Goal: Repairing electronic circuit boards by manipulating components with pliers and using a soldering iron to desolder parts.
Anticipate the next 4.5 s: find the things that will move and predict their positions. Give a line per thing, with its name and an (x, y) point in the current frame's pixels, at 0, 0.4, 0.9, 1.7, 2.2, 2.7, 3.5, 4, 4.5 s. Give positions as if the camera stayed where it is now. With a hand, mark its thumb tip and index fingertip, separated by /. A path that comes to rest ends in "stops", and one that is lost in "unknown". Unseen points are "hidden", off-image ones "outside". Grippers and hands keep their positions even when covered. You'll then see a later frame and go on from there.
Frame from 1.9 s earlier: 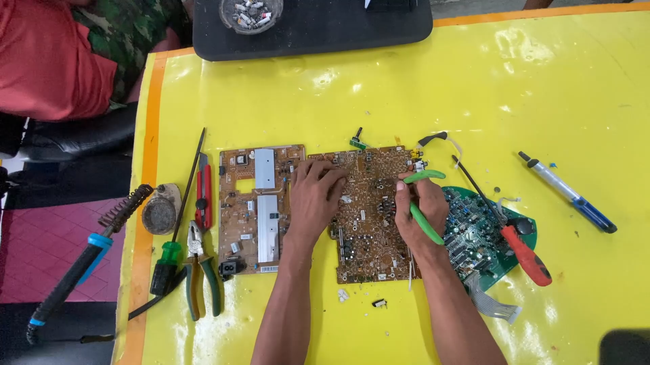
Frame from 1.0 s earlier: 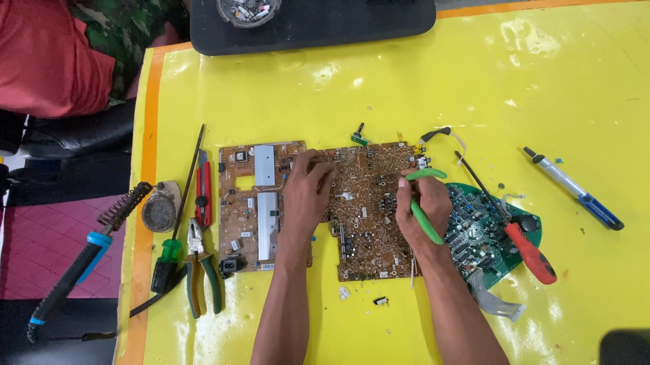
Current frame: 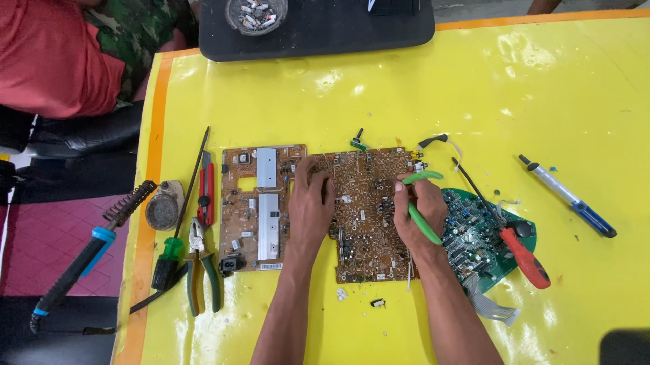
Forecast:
left hand: (329, 182)/(327, 178) (328, 181)/(329, 178) (329, 180)/(328, 178) (327, 179)/(323, 177) (326, 182)/(320, 179) (321, 179)/(317, 169) (322, 197)/(317, 179) (327, 190)/(324, 180) (326, 186)/(323, 180)

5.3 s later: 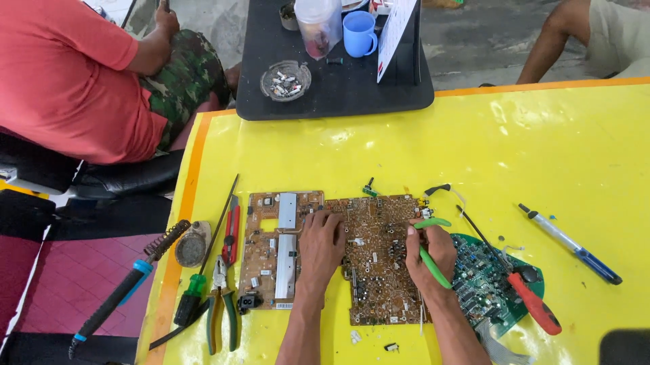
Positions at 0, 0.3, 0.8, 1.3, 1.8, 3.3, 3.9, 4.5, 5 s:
left hand: (339, 224)/(342, 222) (345, 226)/(341, 224) (343, 229)/(342, 225) (347, 234)/(349, 233) (350, 233)/(349, 231) (355, 230)/(354, 228) (360, 238)/(356, 231) stops

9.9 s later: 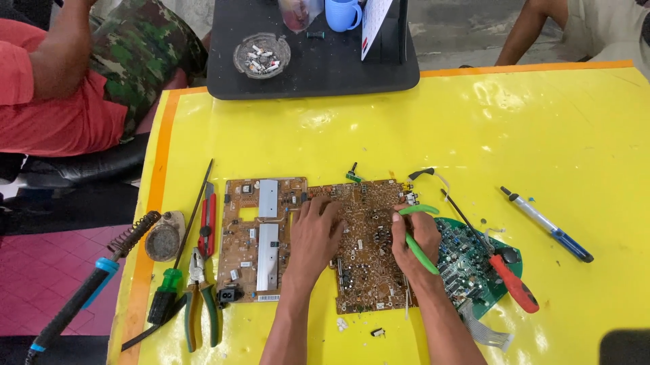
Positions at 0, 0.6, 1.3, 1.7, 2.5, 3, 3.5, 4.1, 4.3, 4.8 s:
left hand: (342, 224)/(340, 212) (343, 224)/(341, 212) (340, 222)/(339, 218) (343, 223)/(339, 220) (344, 227)/(340, 215) (341, 223)/(340, 215) (340, 225)/(340, 216) (340, 230)/(337, 220) (337, 229)/(335, 227) (336, 231)/(336, 228)

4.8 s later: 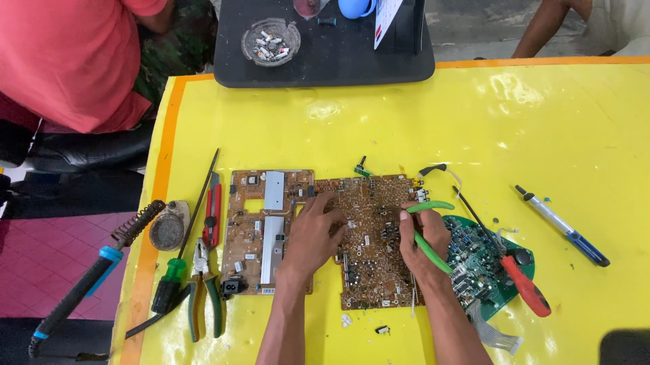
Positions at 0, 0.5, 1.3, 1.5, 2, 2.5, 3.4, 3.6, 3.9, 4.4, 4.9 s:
left hand: (343, 226)/(343, 223) (337, 215)/(328, 213) (333, 208)/(328, 205) (331, 206)/(329, 203) (334, 207)/(331, 200) (338, 206)/(334, 197) (370, 220)/(363, 217) (368, 218)/(363, 216) (360, 218)/(359, 213) (359, 218)/(356, 212) (357, 218)/(356, 216)

